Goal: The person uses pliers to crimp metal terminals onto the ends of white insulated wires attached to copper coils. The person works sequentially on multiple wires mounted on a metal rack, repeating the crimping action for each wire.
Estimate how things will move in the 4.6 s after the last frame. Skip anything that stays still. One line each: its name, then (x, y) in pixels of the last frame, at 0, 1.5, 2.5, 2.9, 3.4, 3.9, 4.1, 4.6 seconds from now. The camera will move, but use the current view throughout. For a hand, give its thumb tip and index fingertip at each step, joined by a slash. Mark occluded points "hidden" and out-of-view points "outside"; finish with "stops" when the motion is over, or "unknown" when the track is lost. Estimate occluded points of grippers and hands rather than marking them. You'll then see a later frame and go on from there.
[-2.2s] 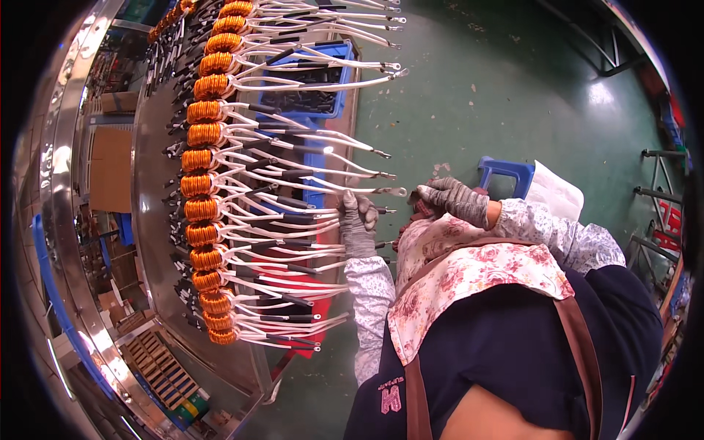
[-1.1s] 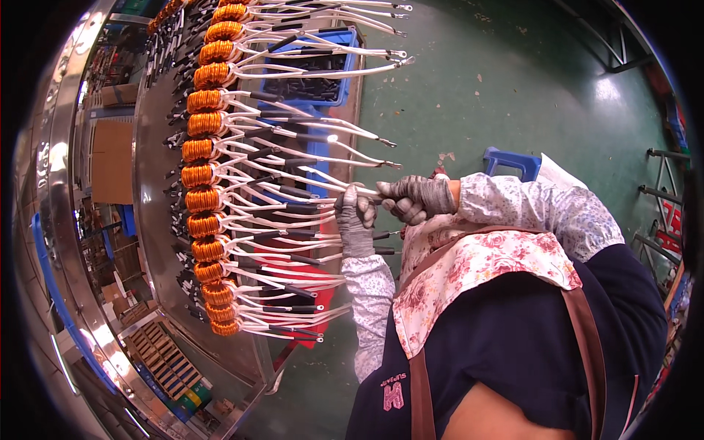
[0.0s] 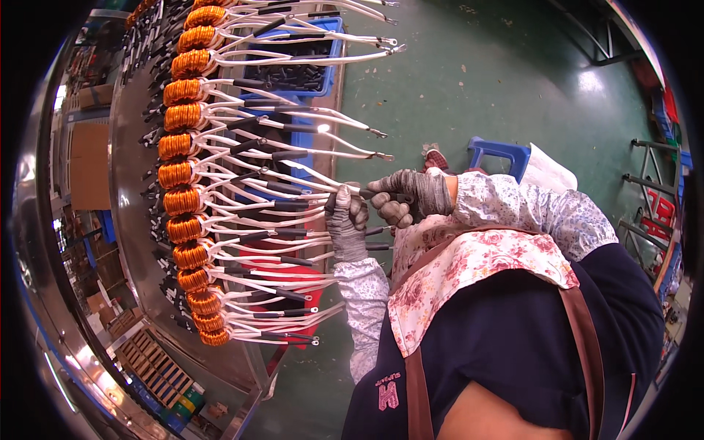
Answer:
white wire pair with ring terminals: (295, 140) (314, 126) (310, 144) (307, 145) (306, 137) stops
black sleeve tube: hidden (433, 151) (401, 167) (401, 162) (402, 156) (403, 150) hidden hidden
left hand: (342, 188)/(354, 189) (345, 137)/(358, 141) (348, 149)/(362, 155) (350, 149)/(363, 154) (350, 146)/(361, 152) (352, 138)/(365, 142) stops
right hand: (370, 188)/(385, 196) (437, 146)/(432, 158) (404, 173)/(410, 168) (394, 154)/(403, 181) (390, 154)/(385, 176) (396, 160)/(400, 154) (396, 150)/(398, 177) (395, 149)/(402, 170)

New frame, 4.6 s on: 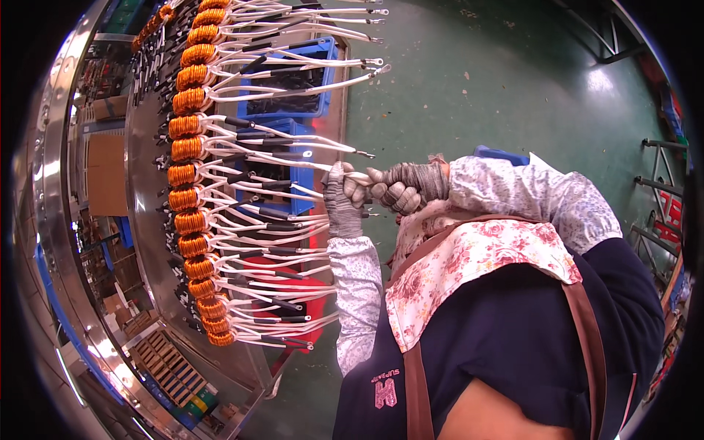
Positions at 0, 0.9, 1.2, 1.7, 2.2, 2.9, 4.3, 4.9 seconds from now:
left hand: (334, 167)/(347, 169) (335, 168)/(347, 171) (334, 164)/(348, 166) (336, 162)/(348, 164) (337, 161)/(349, 164) (338, 163)/(351, 164) (336, 164)/(349, 170) (377, 179)/(373, 179)
right hand: (370, 176)/(376, 196) (372, 191)/(378, 186) (373, 188)/(381, 192) (377, 185)/(386, 178) (374, 182)/(391, 173) (373, 163)/(378, 182) (365, 171)/(363, 197) (373, 180)/(368, 161)

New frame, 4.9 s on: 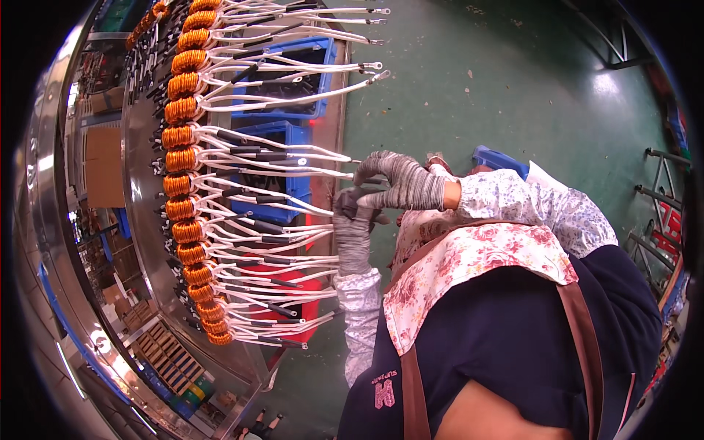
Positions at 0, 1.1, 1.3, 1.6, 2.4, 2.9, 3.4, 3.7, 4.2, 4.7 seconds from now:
white wire pair with ring terminals: (286, 151) (292, 143) (292, 143) (291, 146) (295, 138) (289, 143) (289, 139) stops
black sleeve tube: hidden hidden (407, 164) (404, 173) (375, 150) (373, 150) (370, 150) (369, 150) (372, 152) hidden
left hand: (370, 195)/(367, 193) (327, 144)/(345, 141) (324, 147)/(344, 142) (321, 151)/(341, 144) (325, 140)/(343, 135) (324, 150)/(342, 150) (328, 144)/(344, 152) (329, 144)/(345, 149) (325, 142)/(341, 140) (327, 140)/(341, 138)
right hand: (367, 197)/(362, 176) (417, 155)/(408, 159) (421, 168)/(410, 168) (419, 175)/(409, 177) (381, 142)/(375, 157) (360, 143)/(364, 165) (361, 140)/(357, 161) (363, 146)/(375, 158) (371, 151)/(389, 151) (364, 136)/(366, 158)

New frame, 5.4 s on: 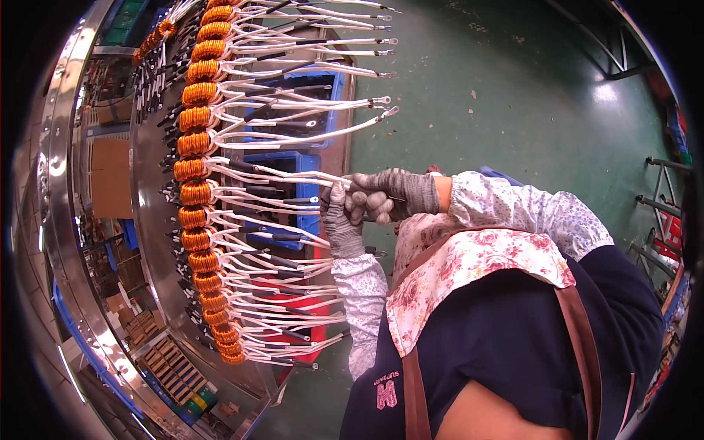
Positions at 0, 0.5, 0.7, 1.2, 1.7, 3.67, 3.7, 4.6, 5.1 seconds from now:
pliers: hidden hidden hidden hidden hidden (434, 148) (433, 148) (394, 146) (403, 136)
black sleeve tube: hidden (364, 192) (371, 196) (371, 196) (374, 193) (367, 168) (367, 169) (362, 184) (363, 171)
left hand: (334, 185)/(349, 184) (335, 187)/(349, 180) (336, 189)/(351, 183) (389, 201)/(398, 194) (390, 197)/(394, 195) (390, 165)/(391, 169) (389, 165)/(391, 170) (384, 180)/(389, 185) (385, 168)/(389, 172)
right hand: (358, 175)/(356, 200) (370, 179)/(364, 207) (392, 187)/(397, 218) (401, 202)/(402, 195) (280, 123)/(273, 106) (445, 154)/(433, 152) (444, 155)/(432, 154) (409, 165)/(383, 151) (421, 154)/(398, 144)

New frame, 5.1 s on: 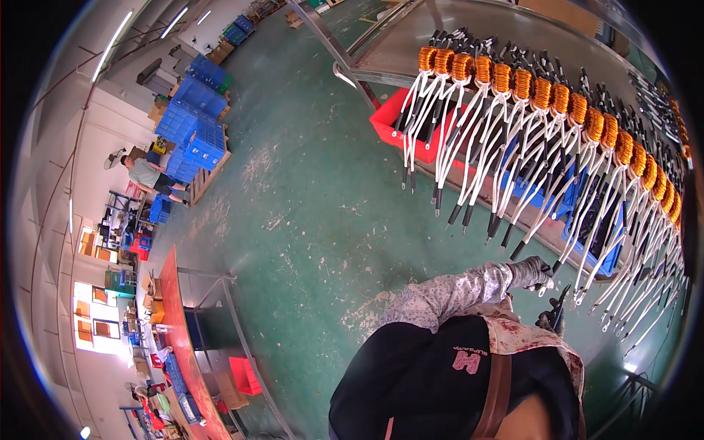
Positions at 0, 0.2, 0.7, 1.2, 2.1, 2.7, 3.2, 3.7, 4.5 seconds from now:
white wire pair with ring terminals: (581, 218) (577, 212) (578, 213) (575, 208) (574, 205) (571, 212) (568, 218) (566, 228) (568, 229)
pliers: (558, 307) (552, 302) (552, 301) (542, 299) (540, 297) (540, 307) (529, 312) (527, 315) (517, 337)
black sleeve tube: (556, 267) (553, 264) (554, 260) (552, 255) (552, 253) (544, 256) (538, 259) (542, 264) (542, 268)
left hand: (550, 285)/(545, 286) (548, 283)/(543, 284) (549, 280)/(543, 282) (545, 274)/(540, 273) (548, 271)/(541, 271) (541, 271)/(539, 270) (537, 273)/(532, 278) (542, 278)/(537, 284) (541, 280)/(537, 286)
right hand: (542, 314)/(553, 300) (540, 312)/(549, 298) (537, 312)/(545, 301) (527, 308)/(536, 295) (527, 307)/(536, 295) (526, 315)/(536, 301) (522, 324)/(538, 311) (522, 326)/(538, 315) (522, 356)/(530, 340)

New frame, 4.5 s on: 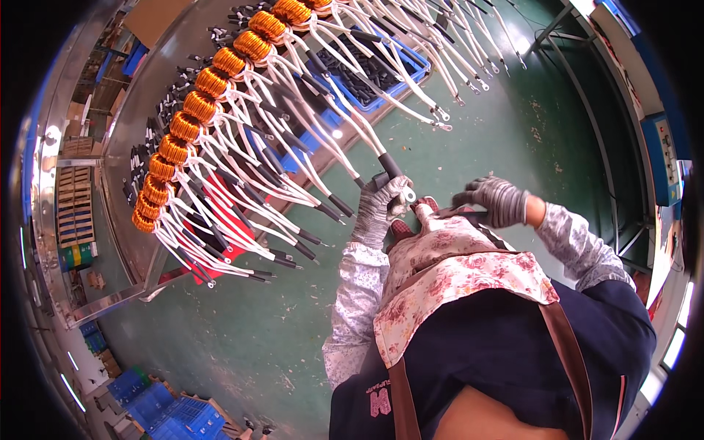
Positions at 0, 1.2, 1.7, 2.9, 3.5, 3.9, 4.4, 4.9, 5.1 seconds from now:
white wire pair with ring terminals: (354, 119) (339, 110) (347, 114) stops
white wire pair with ring terminals: (376, 90) (376, 90) (369, 71) (366, 100) (371, 93) (373, 93) (374, 96) (386, 93) (383, 95)
black sleeve tube: hidden hidden hidden (473, 154) (440, 134) (447, 139) stops
left hand: (401, 178)/(406, 184) (390, 167)/(390, 158) (410, 131)/(409, 138) (407, 119)/(414, 121) (411, 116)/(420, 127) (415, 116)/(429, 126) (414, 119)/(426, 130) (390, 133)/(412, 143) (391, 130)/(420, 137)

